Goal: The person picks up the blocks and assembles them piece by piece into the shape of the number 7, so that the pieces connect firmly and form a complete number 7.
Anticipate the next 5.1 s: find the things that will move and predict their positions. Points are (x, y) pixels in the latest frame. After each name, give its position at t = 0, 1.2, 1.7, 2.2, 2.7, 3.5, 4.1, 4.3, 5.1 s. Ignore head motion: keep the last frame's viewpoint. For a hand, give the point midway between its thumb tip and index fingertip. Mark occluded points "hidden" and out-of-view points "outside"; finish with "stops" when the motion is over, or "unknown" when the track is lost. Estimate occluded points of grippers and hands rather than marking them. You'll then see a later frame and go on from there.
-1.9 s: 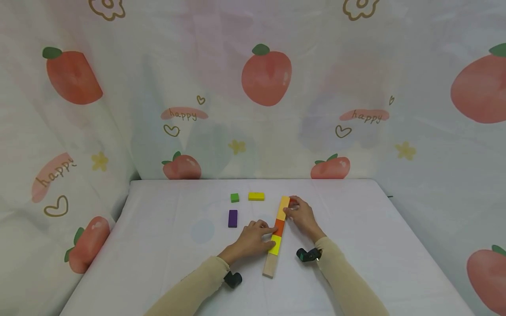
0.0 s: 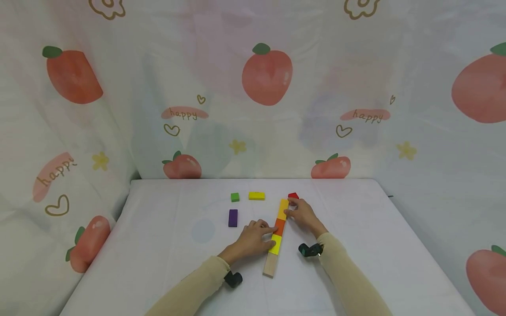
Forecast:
left hand: (285, 235) (286, 227) (288, 221) stops
right hand: (295, 206) (295, 206) (295, 206) (297, 203) (306, 195) (304, 195) (304, 197) (305, 197) (300, 194)

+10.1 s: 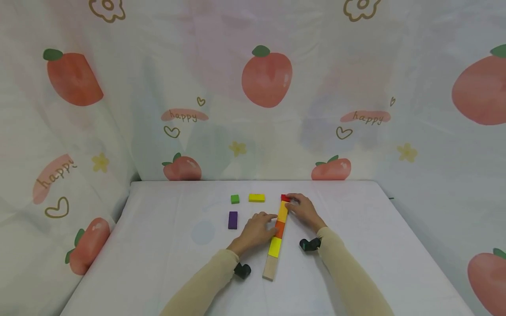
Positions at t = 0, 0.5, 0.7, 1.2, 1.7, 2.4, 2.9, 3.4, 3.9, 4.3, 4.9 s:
yellow rectangular block: (257, 197) (257, 197) (257, 197) (257, 197) (257, 198) (257, 197) (257, 197) (262, 194) (268, 195) (271, 197) (273, 198)
left hand: (286, 222) (276, 213) (270, 206) (262, 197) (260, 195) (260, 197) (260, 197) (264, 194) (270, 196) (274, 197) (276, 198)

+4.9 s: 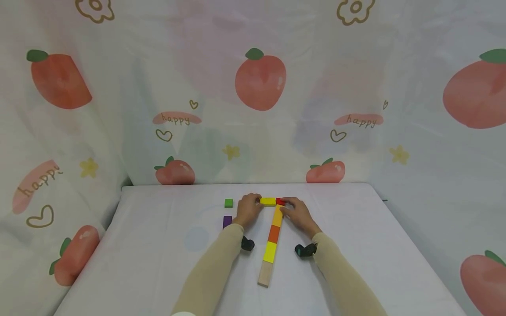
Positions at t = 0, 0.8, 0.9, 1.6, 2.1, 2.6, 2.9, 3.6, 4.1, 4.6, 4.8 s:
left hand: (270, 201) (270, 201) (270, 201) (271, 200) (271, 200) (270, 202) (270, 200) (265, 198) (257, 202) (245, 206) (241, 209)

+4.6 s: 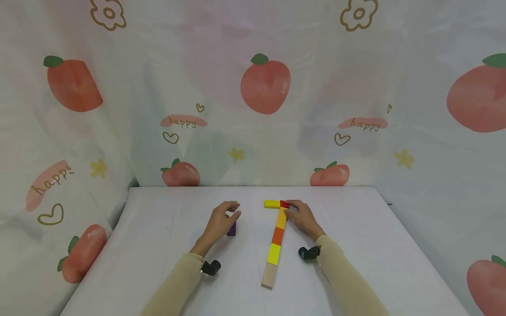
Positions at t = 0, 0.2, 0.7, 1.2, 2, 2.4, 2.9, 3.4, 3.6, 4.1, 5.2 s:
purple rectangular block: (232, 229) (232, 229) (232, 229) (232, 226) (233, 227) (232, 229) (232, 231) (234, 232) (234, 229) (239, 221) (248, 209)
left hand: (249, 208) (245, 211) (240, 217) (240, 223) (241, 226) (242, 229) (241, 230) (240, 230) (240, 227) (244, 220) (252, 209)

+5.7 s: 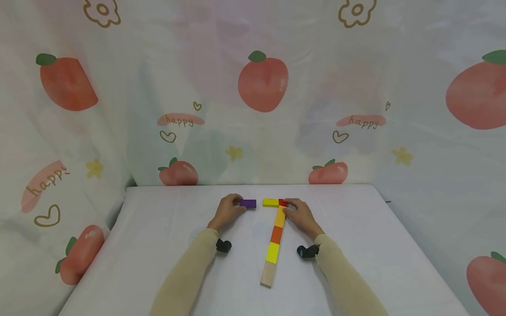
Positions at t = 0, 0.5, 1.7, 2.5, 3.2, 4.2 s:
left hand: (253, 203) (255, 201) (260, 201) (260, 200) (256, 201) (244, 195)

